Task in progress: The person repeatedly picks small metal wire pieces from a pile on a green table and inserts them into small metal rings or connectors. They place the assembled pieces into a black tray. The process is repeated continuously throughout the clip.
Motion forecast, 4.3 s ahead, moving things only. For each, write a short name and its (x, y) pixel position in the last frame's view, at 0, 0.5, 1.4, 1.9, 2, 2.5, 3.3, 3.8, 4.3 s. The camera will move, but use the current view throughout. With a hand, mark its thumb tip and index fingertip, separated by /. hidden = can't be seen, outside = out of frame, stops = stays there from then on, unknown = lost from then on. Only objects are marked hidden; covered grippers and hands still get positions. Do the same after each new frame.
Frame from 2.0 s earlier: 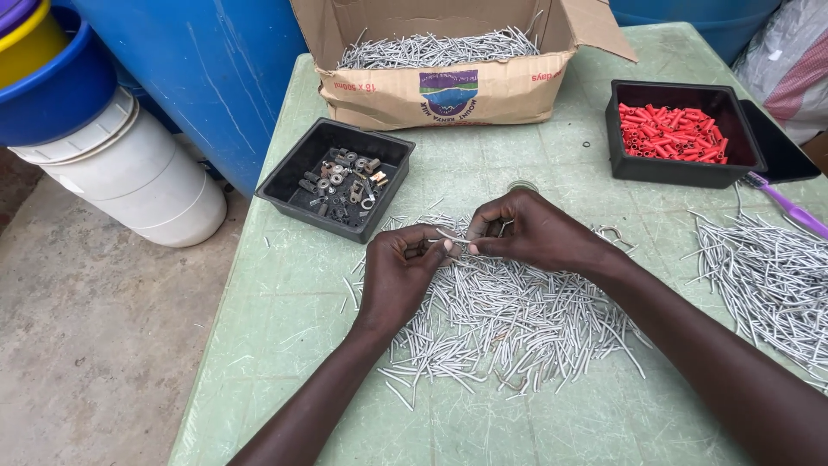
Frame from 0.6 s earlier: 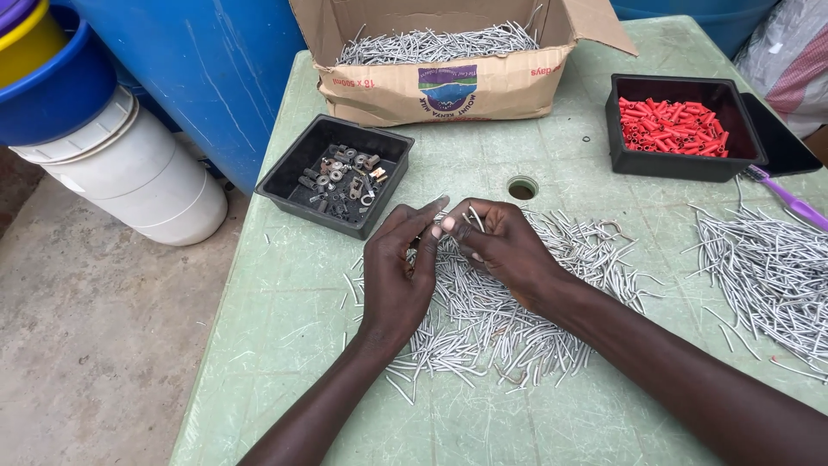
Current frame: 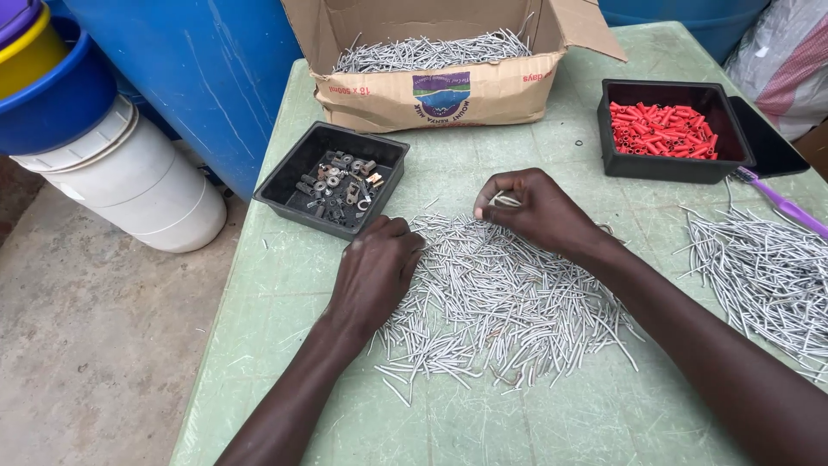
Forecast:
small bunch of grey wire pieces: (505, 199) (490, 194) (501, 223) (499, 236) (487, 249) (501, 216) (482, 260) (495, 237) (473, 238)
few bent grey wire pieces: hidden (401, 228) (450, 270) (420, 252) (407, 254) (414, 260) (414, 259) (390, 240) (400, 252)
left hand: (416, 256)/(421, 250) (402, 222)/(407, 215) (458, 279)/(468, 266) (430, 252)/(441, 245) (421, 255)/(430, 249) (425, 271)/(432, 255) (421, 270)/(433, 248) (431, 236)/(438, 230) (408, 223)/(435, 217)
right hand: (475, 212)/(472, 210) (478, 202)/(476, 204) (473, 251)/(470, 252) (474, 261)/(470, 260) (474, 272)/(467, 265) (480, 232)/(477, 238) (479, 271)/(469, 251) (461, 214)/(474, 233) (455, 218)/(445, 231)

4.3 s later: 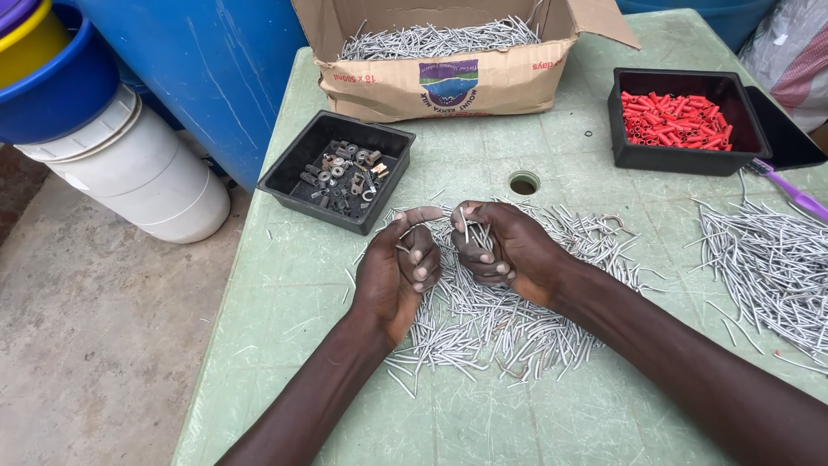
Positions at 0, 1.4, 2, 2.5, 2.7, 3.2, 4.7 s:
small bunch of grey wire pieces: hidden hidden (447, 259) (457, 205) (460, 201) (439, 238) (456, 209)
left hand: (410, 217)/(438, 211) (365, 193)/(381, 178) (398, 260)/(415, 252) (408, 256)/(419, 249) (407, 251)/(419, 240) (396, 218)/(404, 207) (391, 237)/(401, 228)
right hand: (458, 213)/(448, 225) (433, 173)/(426, 162) (438, 265)/(439, 261) (454, 209)/(448, 208) (462, 206)/(439, 188) (429, 225)/(421, 238) (452, 187)/(447, 206)

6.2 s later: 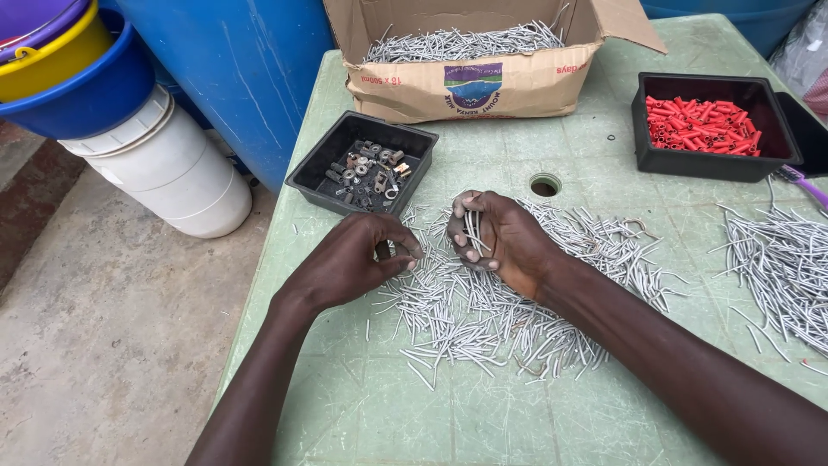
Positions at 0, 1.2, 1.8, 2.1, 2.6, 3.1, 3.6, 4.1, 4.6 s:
small bunch of grey wire pieces: (475, 234) (445, 251) (470, 222) (487, 201) (485, 237) (506, 335) (552, 286) (566, 306) (540, 292)
left hand: (408, 264)/(423, 253) (409, 222)/(417, 214) (430, 236)/(432, 221) (357, 289)/(372, 278) (379, 251)/(387, 244) (384, 222)/(396, 239) (460, 325)/(473, 315) (472, 328)/(490, 317) (493, 279)/(501, 263)
right hand: (462, 199)/(455, 210) (440, 245)/(421, 256) (451, 195)/(443, 209) (486, 163)/(469, 195) (456, 191)/(470, 246) (472, 354)/(492, 353) (540, 294)/(527, 304) (533, 264)/(523, 299) (493, 288)/(484, 292)

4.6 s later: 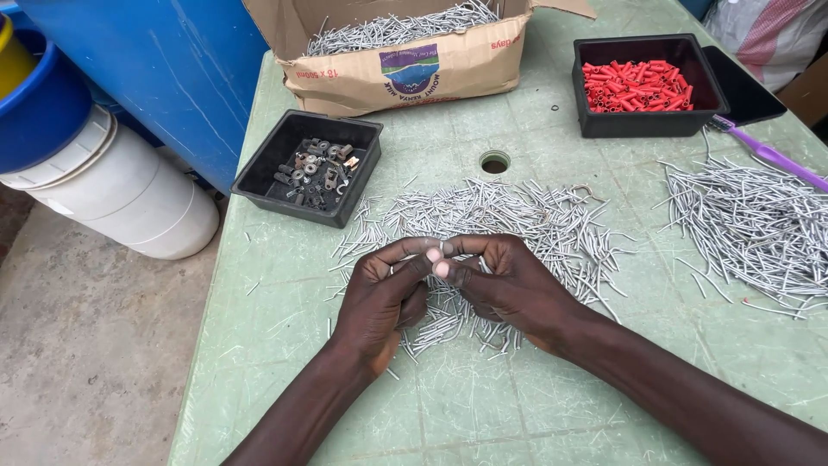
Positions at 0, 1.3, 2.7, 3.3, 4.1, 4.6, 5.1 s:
few straight grey wire pieces: hidden hidden hidden (524, 230) (489, 231) (595, 158) (612, 180)
left hand: (437, 260)/(446, 244) (352, 213)/(382, 193) (429, 283)/(444, 274) (450, 311)/(453, 297) (492, 241)/(476, 184) (523, 200)/(527, 157) (521, 229)/(527, 224)
right hand: (434, 269)/(428, 274) outside (471, 264)/(473, 267) (487, 237)/(481, 238) (495, 237)/(478, 229) (596, 133)/(582, 138) (585, 155)/(579, 166)

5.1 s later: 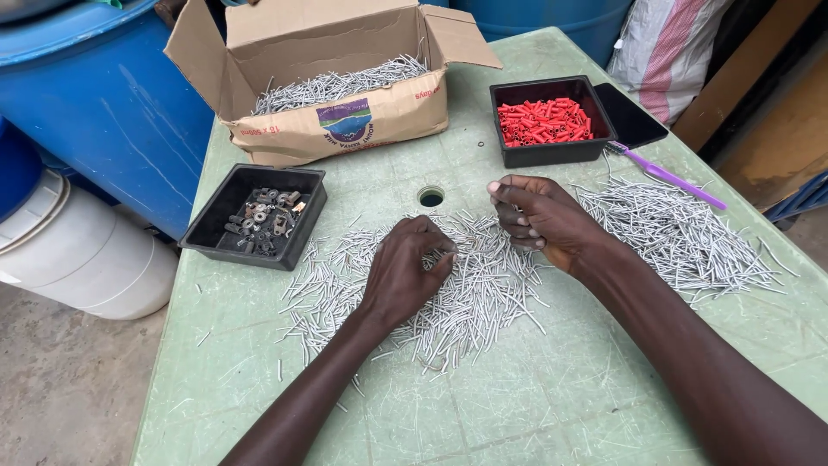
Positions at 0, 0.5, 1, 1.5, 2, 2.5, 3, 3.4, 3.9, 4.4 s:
few straight grey wire pieces: (517, 211) (505, 190) (504, 201) (503, 212) (484, 225) hidden hidden hidden hidden hidden
crooked grey wire piece: hidden hidden hidden (411, 223) (410, 224) (389, 216) (432, 221) (450, 241) (442, 249) (445, 237)
left hand: (450, 260)/(454, 254) (451, 236)/(460, 224) (451, 220)/(454, 211) (408, 208)/(418, 195) (409, 203)/(417, 195) (383, 190)/(394, 182) (427, 218)/(428, 179) (466, 252)/(472, 243) (430, 241)/(448, 275) (426, 231)/(445, 270)
right hand: (493, 191)/(489, 201) (497, 188)/(493, 205) (494, 193)/(501, 212) (475, 231)/(473, 233) (465, 213)/(469, 230) outside (447, 217)/(436, 204) (464, 225)/(455, 231) (454, 235)/(444, 256) (461, 232)/(453, 272)

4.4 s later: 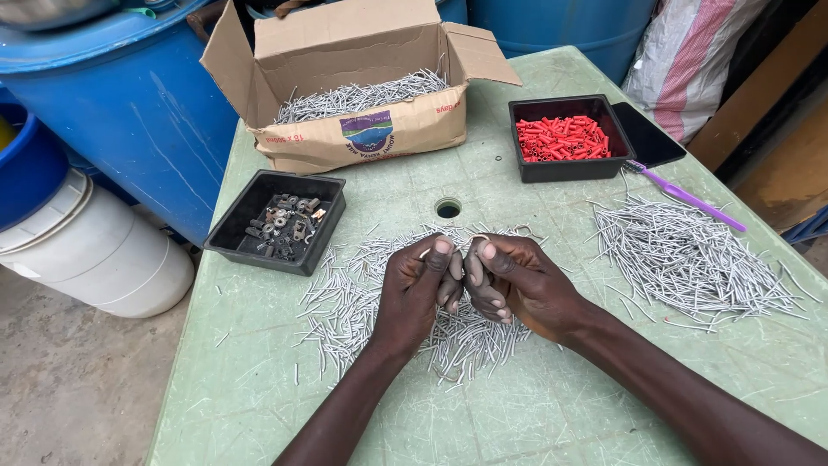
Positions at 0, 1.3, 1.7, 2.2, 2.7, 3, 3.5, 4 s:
crooked grey wire piece: (463, 246) (453, 255) (448, 259) (448, 255) (449, 262) (441, 268) (449, 258) (459, 263)
left hand: (446, 239)/(462, 278) (426, 239)/(447, 280) (427, 236)/(452, 274) (426, 239)/(443, 269) (436, 248)/(456, 271) (430, 249)/(441, 283) (427, 238)/(441, 278) (455, 270)/(462, 281)
right hand: (479, 241)/(470, 280) (462, 262)/(465, 272) (475, 251)/(479, 293) (464, 259)/(452, 268) (466, 262)/(446, 267) (462, 270)/(433, 275) (447, 274)/(437, 254) (469, 260)/(454, 266)

